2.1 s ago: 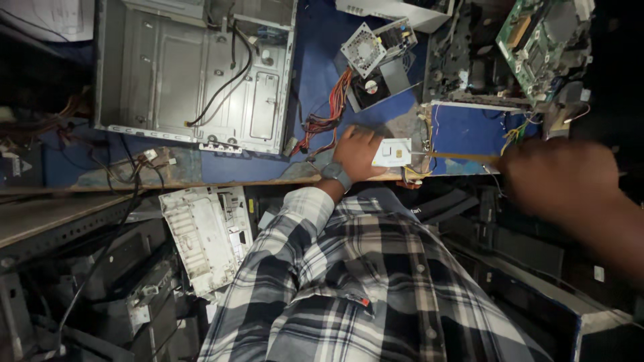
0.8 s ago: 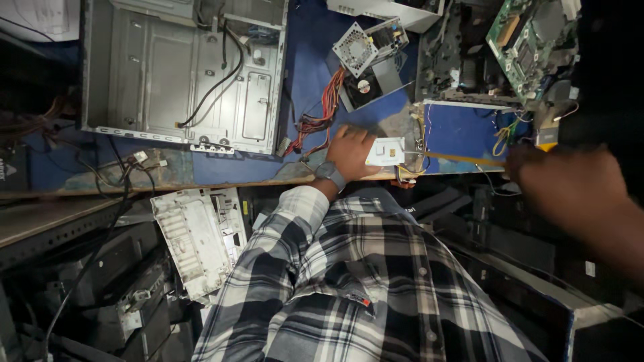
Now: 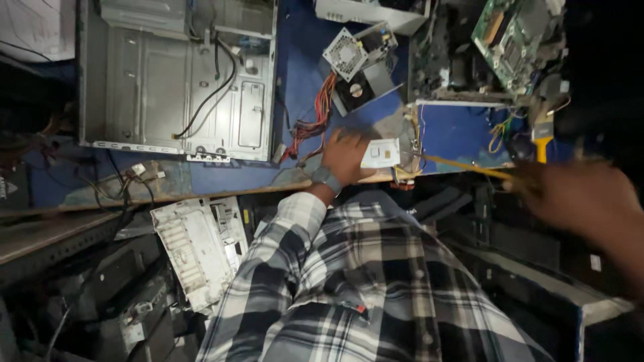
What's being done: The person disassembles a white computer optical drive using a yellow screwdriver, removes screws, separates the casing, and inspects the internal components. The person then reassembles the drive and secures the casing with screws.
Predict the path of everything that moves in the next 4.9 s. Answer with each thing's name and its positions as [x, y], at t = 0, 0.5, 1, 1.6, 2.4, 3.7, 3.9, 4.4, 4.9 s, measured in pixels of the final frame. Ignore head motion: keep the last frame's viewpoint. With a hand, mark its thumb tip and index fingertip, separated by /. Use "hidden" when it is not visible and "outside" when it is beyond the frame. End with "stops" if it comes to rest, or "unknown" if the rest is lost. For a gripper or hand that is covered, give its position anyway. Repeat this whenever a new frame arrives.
yellow screwdriver: [481, 170] [412, 187] [392, 183] [399, 193] [402, 197] [393, 173] [380, 174] [389, 167] [402, 148]
left hand: [373, 172]/[370, 137] [406, 170]/[412, 163] [389, 175]/[389, 176] [391, 188]/[392, 188] [397, 192]/[396, 191] [411, 169]/[411, 169] [395, 162]/[399, 162] [314, 145]/[312, 137] [363, 164]/[364, 155]
right hand: [518, 192]/[528, 174] [435, 221]/[433, 208] [485, 140]/[487, 136] [483, 126]/[482, 121] [497, 125]/[497, 121] [410, 199]/[403, 183] [394, 198]/[387, 196] [416, 191]/[409, 191] [427, 179]/[421, 176]

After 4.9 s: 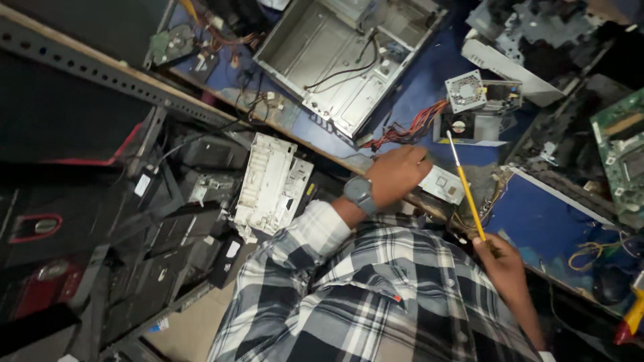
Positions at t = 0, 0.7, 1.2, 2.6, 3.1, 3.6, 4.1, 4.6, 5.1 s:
yellow screwdriver: [471, 201] [455, 210] [451, 213] [436, 242] [438, 242] [434, 239] [438, 238] [442, 232] [431, 189]
left hand: [419, 174]/[424, 168] [407, 148]/[412, 141] [406, 157]/[411, 149] [402, 184]/[402, 160] [403, 191]/[415, 157] [406, 190]/[414, 160] stops
right hand: [477, 241]/[473, 237] [469, 249]/[467, 244] [470, 256]/[467, 250] [452, 288]/[451, 283] [448, 291]/[450, 283] [444, 281]/[453, 274] [451, 278]/[460, 273] [452, 263]/[463, 259] [463, 219]/[461, 208]

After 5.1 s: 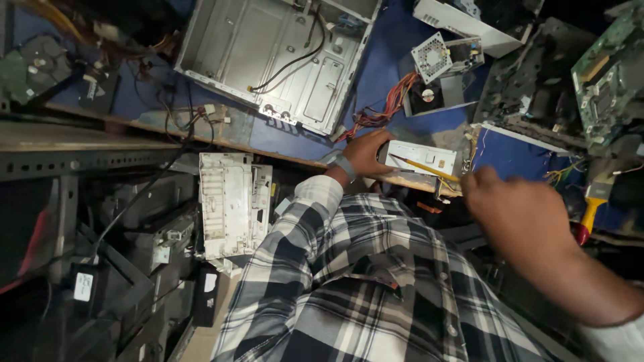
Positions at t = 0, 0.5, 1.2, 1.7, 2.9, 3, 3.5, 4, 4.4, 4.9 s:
yellow screwdriver: [448, 177] [426, 157] [435, 157] [444, 162] [457, 157] [461, 162] [440, 170] [478, 178] [457, 221] [447, 222]
right hand: [493, 202]/[486, 191] [463, 163]/[452, 145] [467, 156]/[477, 158] [480, 168]/[481, 167] [478, 170]/[509, 170] [487, 171]/[505, 170] [465, 186]/[476, 184] [501, 199]/[530, 202] [440, 252]/[437, 253] [438, 252]/[437, 259]

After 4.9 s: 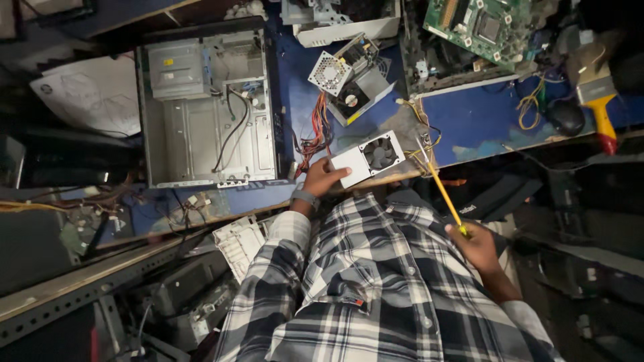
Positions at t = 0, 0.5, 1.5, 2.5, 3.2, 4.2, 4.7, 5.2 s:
yellow screwdriver: [445, 194] [437, 166] [420, 168] [392, 111] [373, 101] [385, 96] stops
white metal drive unit with fan: [367, 159] [365, 156] [369, 162] [363, 149] [363, 151] [361, 155] [354, 151] [349, 151]
left hand: [351, 168]/[346, 157] [342, 161]/[332, 165] [353, 186]/[352, 143] [347, 137]/[346, 133] [353, 182]/[345, 165] [364, 159]/[335, 145] [344, 158]/[331, 154] [339, 163]/[318, 154]
right hand: [448, 228]/[453, 235] [442, 206]/[448, 219] [422, 202]/[428, 212] [429, 140]/[425, 125] [393, 120]/[390, 104] [367, 157]/[377, 144] [362, 169]/[353, 152] [355, 173]/[347, 169]

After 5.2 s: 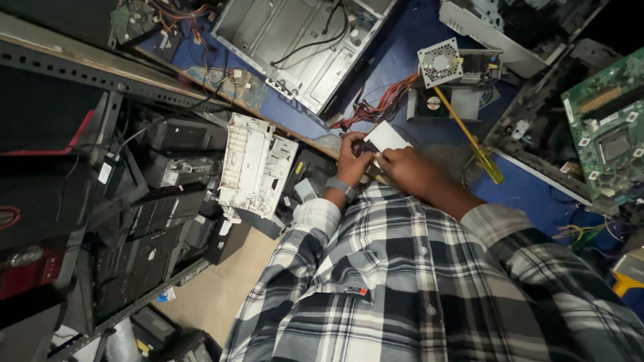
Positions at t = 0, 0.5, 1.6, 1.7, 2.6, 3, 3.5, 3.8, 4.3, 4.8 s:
white metal drive unit with fan: [392, 146] [392, 146] [397, 158] [396, 159] [402, 154] [403, 153] [401, 153] [402, 153] [403, 153] [400, 159]
left hand: [376, 148]/[365, 126] [375, 144]/[373, 146] [383, 149]/[372, 131] [384, 149]/[372, 131] [394, 153]/[386, 128] [397, 155]/[384, 128] [397, 155]/[376, 119] [396, 155]/[376, 120] [395, 158]/[392, 124] [391, 161]/[377, 121]
right hand: [381, 168]/[377, 159] [385, 172]/[377, 162] [378, 142]/[377, 135] [378, 143]/[379, 137] [410, 163]/[410, 140] [410, 158]/[420, 148] [409, 158]/[420, 148] [411, 156]/[421, 146] [414, 159]/[426, 150] [415, 194]/[425, 166]

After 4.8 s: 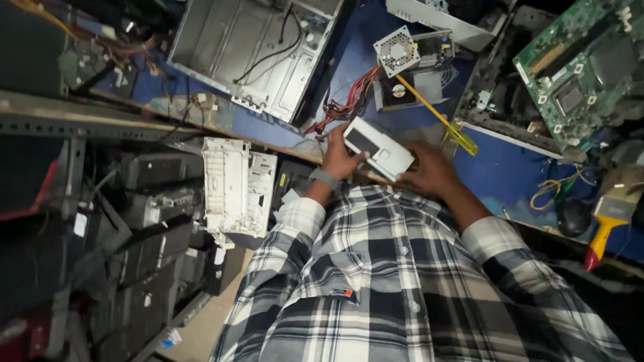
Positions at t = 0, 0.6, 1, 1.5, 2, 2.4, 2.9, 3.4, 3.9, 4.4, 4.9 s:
yellow screwdriver: [432, 110] [432, 110] [432, 110] [432, 110] [434, 110] [465, 173] [451, 178] [436, 168] [429, 171] [397, 157] [419, 166]
white metal drive unit with fan: [378, 149] [381, 149] [378, 156] [372, 158] [371, 157] [369, 155] [388, 178] [381, 176] [383, 176] hidden hidden
left hand: [370, 153]/[348, 117] [367, 163]/[351, 116] [359, 172]/[352, 136] [348, 163]/[353, 137] [340, 167]/[337, 126] [359, 146]/[375, 124] [409, 173]/[424, 172] [405, 169]/[417, 168] [401, 171]/[407, 167] [404, 179]/[414, 175] [417, 178]/[431, 169]
right hand: [400, 180]/[404, 151] [401, 177]/[408, 147] [407, 168]/[410, 145] [403, 177]/[445, 150] [460, 137]/[466, 137] [498, 210]/[532, 203] [468, 192]/[512, 180] [448, 182]/[480, 166] [434, 186]/[451, 175] [420, 182]/[430, 198] [448, 213]/[429, 171]

